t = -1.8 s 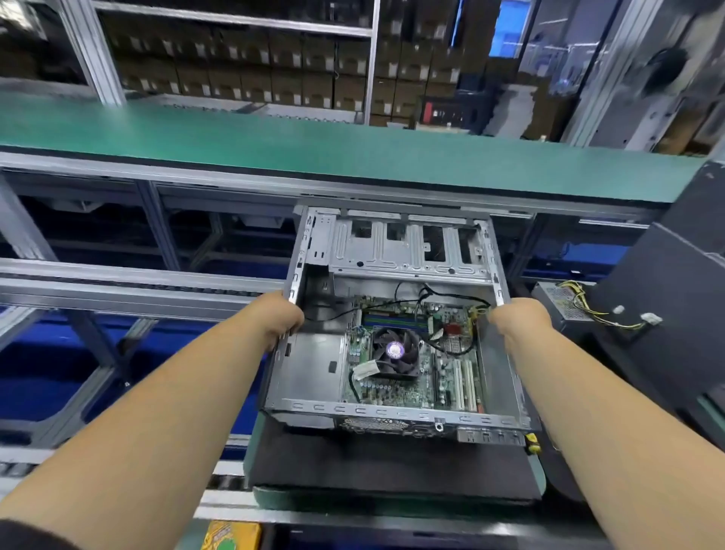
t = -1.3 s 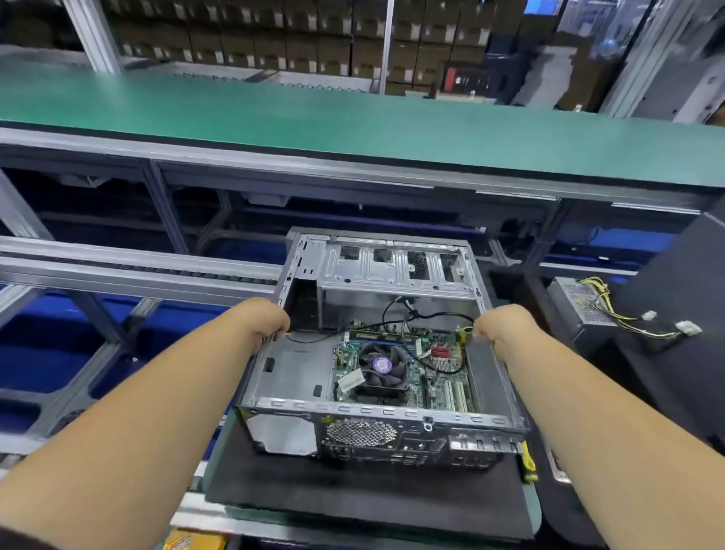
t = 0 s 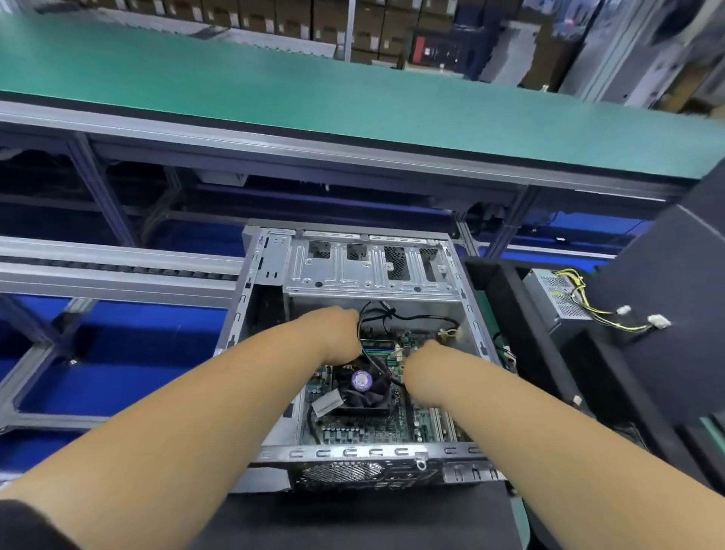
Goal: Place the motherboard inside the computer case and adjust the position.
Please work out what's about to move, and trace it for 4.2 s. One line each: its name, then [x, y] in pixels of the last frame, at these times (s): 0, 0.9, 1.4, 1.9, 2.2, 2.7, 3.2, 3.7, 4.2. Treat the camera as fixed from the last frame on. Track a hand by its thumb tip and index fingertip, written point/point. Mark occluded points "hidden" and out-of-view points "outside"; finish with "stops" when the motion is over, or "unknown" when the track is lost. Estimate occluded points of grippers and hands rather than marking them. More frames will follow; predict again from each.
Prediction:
left hand: [350, 339]/[350, 326] [295, 343]/[300, 345] unknown
right hand: [417, 381]/[416, 380] [369, 417]/[352, 348] [373, 406]/[342, 335] [371, 407]/[344, 336] [373, 414]/[342, 342] [392, 351]/[386, 322] [363, 413]/[344, 325] [359, 411]/[355, 348] [359, 415]/[358, 355]

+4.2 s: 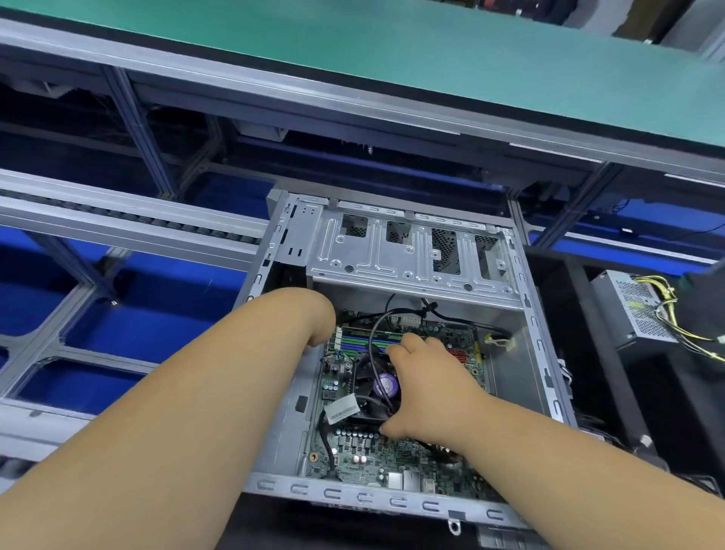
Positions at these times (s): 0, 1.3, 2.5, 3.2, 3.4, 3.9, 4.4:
left hand: [303, 338]/[302, 344] [316, 340]/[308, 346] [373, 334]/[375, 339] [384, 422]/[389, 359] [366, 433]/[388, 362] [366, 427]/[391, 359] [373, 429]/[389, 359]
right hand: [380, 429]/[386, 355] [377, 432]/[388, 363] [439, 363]/[401, 338] [400, 432]/[397, 357] [402, 434]/[399, 360] [402, 436]/[403, 362] [405, 444]/[406, 362]

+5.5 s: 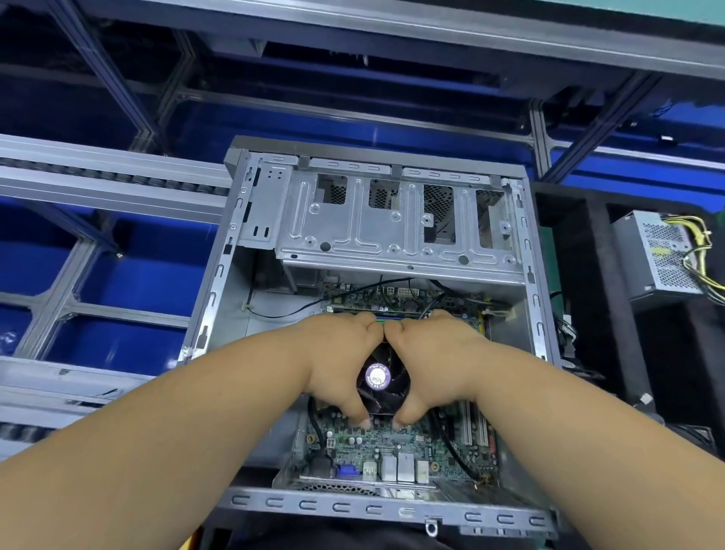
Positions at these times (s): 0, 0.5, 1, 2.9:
left hand: [368, 424]/[385, 339] [368, 340]/[373, 341] [276, 338]/[282, 335] [307, 320]/[311, 317]
right hand: [396, 426]/[393, 350] [397, 428]/[397, 344] [394, 429]/[396, 339] [383, 420]/[379, 336]

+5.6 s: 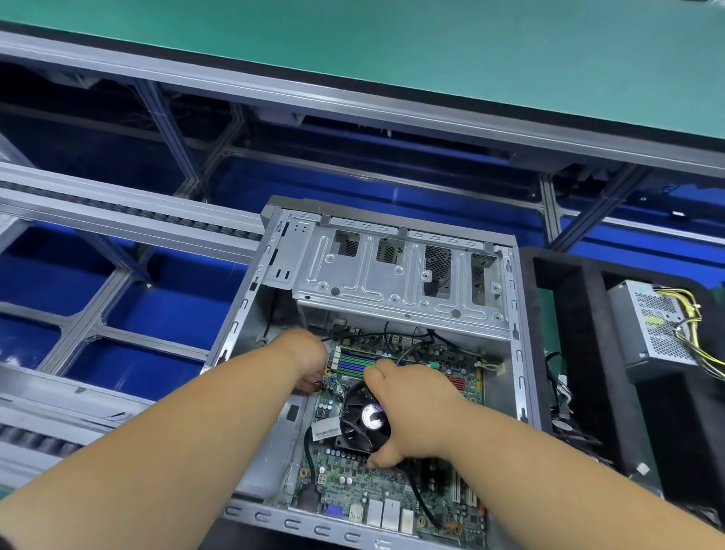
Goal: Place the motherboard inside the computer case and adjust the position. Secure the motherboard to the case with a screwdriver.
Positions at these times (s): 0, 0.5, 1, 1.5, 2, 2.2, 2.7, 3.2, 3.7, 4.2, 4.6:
left hand: [317, 363]/[317, 367] [321, 358]/[321, 362] [314, 367]/[316, 382] [390, 362]/[386, 367] [594, 464]/[614, 478] [652, 488]/[671, 498] [635, 486]/[653, 493] [608, 494]/[628, 490] [597, 474]/[602, 484] [549, 484]/[574, 491] [546, 478]/[574, 495]
right hand: [375, 465]/[378, 386] [372, 467]/[377, 384] [352, 451]/[382, 387] [464, 373]/[464, 389] [616, 483]/[617, 492] [613, 496]/[608, 500] [566, 472]/[558, 471] [572, 475]/[564, 477] [614, 481]/[609, 482] [564, 479]/[564, 483] [584, 477]/[585, 489]

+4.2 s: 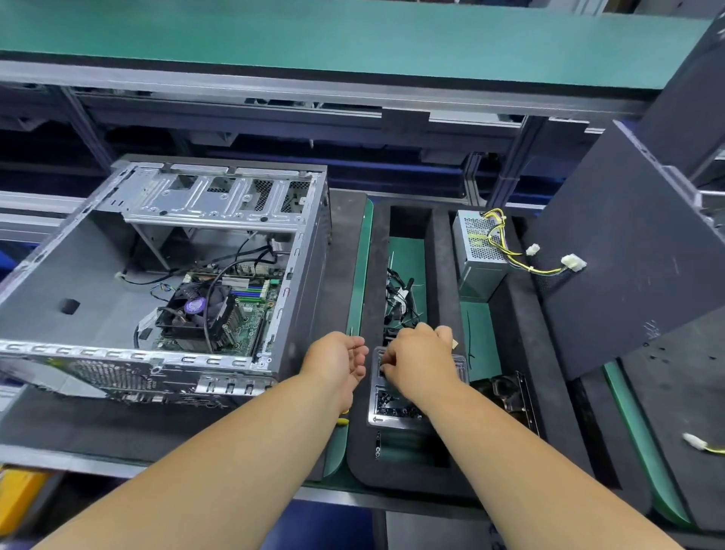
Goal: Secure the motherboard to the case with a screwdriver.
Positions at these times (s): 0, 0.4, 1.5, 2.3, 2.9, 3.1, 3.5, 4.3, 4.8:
left hand: [352, 350]/[364, 346] [356, 351]/[374, 357] [346, 344]/[364, 348] [356, 355]/[368, 349] [360, 350]/[369, 346] [371, 349]/[382, 351] [360, 351]/[373, 348] stops

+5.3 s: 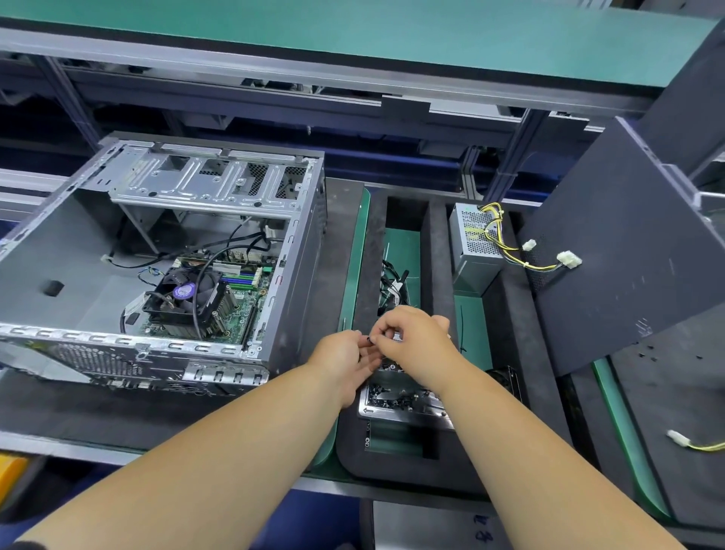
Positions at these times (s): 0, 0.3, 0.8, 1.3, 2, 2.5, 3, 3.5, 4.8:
yellow and black screwdriver: [332, 392] [332, 392] [332, 392] [332, 392] [154, 123] [126, 176] [111, 184] [116, 163] [206, 195]
left hand: [357, 337]/[375, 343] [373, 325]/[390, 327] [289, 217]/[303, 207] [200, 203]/[202, 213] [160, 218]/[169, 218] [155, 220]/[159, 220] [156, 224]/[166, 228] [159, 219]/[159, 220] [195, 233]/[198, 244]
right hand: [374, 336]/[372, 344] [381, 328]/[377, 328] [351, 209]/[345, 213] [349, 328]/[358, 328] [239, 148]/[233, 125] [181, 207]/[165, 188] [173, 209]/[154, 191] [178, 171]/[182, 169] [252, 209]/[250, 202]

